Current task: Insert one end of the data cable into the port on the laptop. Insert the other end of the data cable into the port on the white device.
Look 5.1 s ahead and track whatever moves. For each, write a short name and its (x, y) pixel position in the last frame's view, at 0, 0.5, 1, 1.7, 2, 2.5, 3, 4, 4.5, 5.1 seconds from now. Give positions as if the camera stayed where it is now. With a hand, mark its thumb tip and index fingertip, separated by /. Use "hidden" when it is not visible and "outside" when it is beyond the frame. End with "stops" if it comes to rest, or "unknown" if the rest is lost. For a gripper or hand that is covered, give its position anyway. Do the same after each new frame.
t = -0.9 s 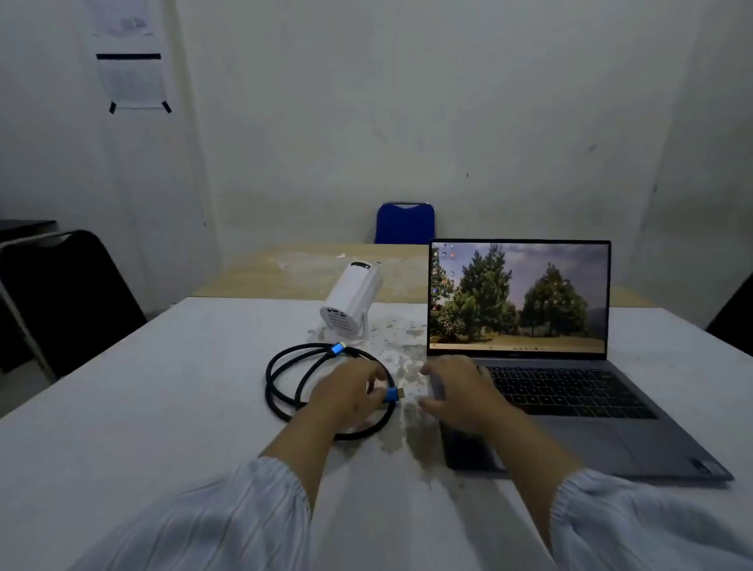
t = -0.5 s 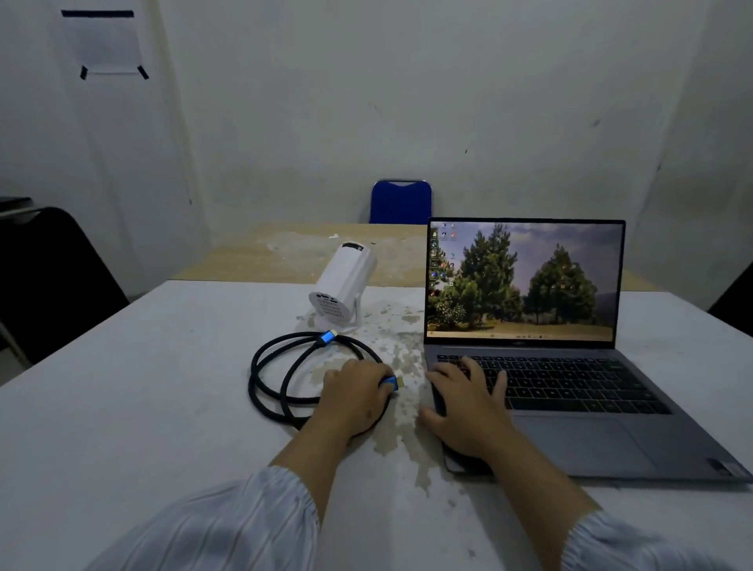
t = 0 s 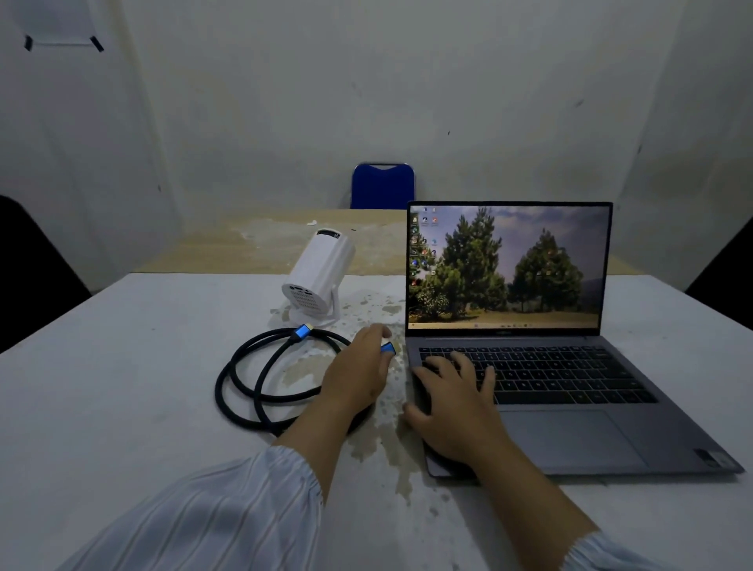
black cable with blue plugs: (294, 379) (297, 379) (300, 376) (299, 376) (300, 377) (300, 378) (299, 375) (302, 384) (294, 385) (312, 370)
left hand: (390, 347)/(387, 337) (391, 356)/(390, 344) (399, 362)/(404, 350) (401, 367)/(401, 350) (391, 364)/(389, 359) (392, 365)/(391, 360) (388, 359)/(386, 358) (272, 337)/(287, 320) (288, 318)/(300, 300) (305, 292)/(298, 273)
right hand: (405, 395)/(411, 359) (406, 394)/(411, 357) (405, 393)/(410, 357) (401, 396)/(406, 360) (400, 399)/(407, 360) (395, 395)/(405, 365) (409, 386)/(408, 363) (318, 340)/(322, 341) (304, 317)/(295, 305) (328, 282)/(328, 292)

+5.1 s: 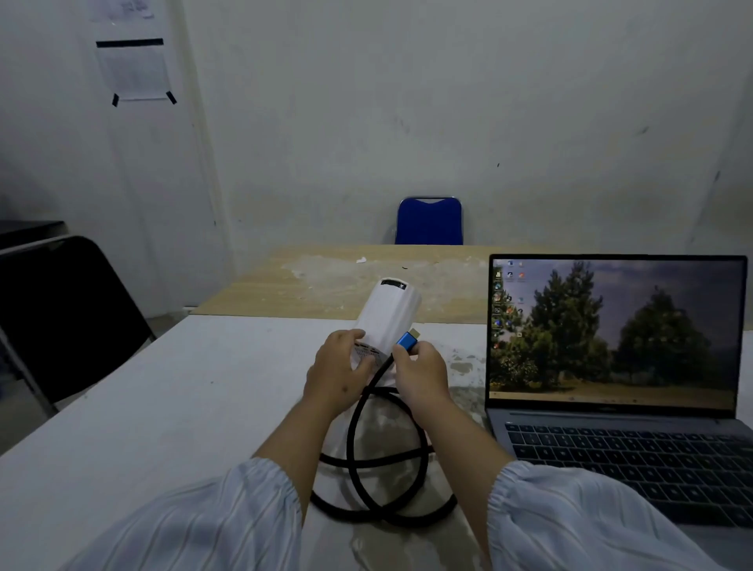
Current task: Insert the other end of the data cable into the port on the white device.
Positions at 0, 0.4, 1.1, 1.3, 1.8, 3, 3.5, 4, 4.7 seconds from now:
white mini projector: (386, 320) (379, 319) (369, 325) (367, 326) (369, 337) (368, 337) (367, 338) (367, 336) (380, 330)
left hand: (373, 353)/(363, 330) (369, 349)/(357, 327) (358, 339)/(360, 304) (376, 349)/(381, 310) (375, 328)/(380, 308) (365, 319)/(373, 307) (365, 321)/(373, 308) (366, 317)/(378, 311) (370, 319)/(364, 324)
right hand: (397, 342)/(397, 354) (388, 342)/(392, 352) (402, 338)/(402, 350) (409, 341)/(405, 349) (380, 361)/(365, 361) (374, 346)/(377, 351) (370, 346)/(374, 347) (380, 322)/(403, 316) (378, 327)/(390, 325)

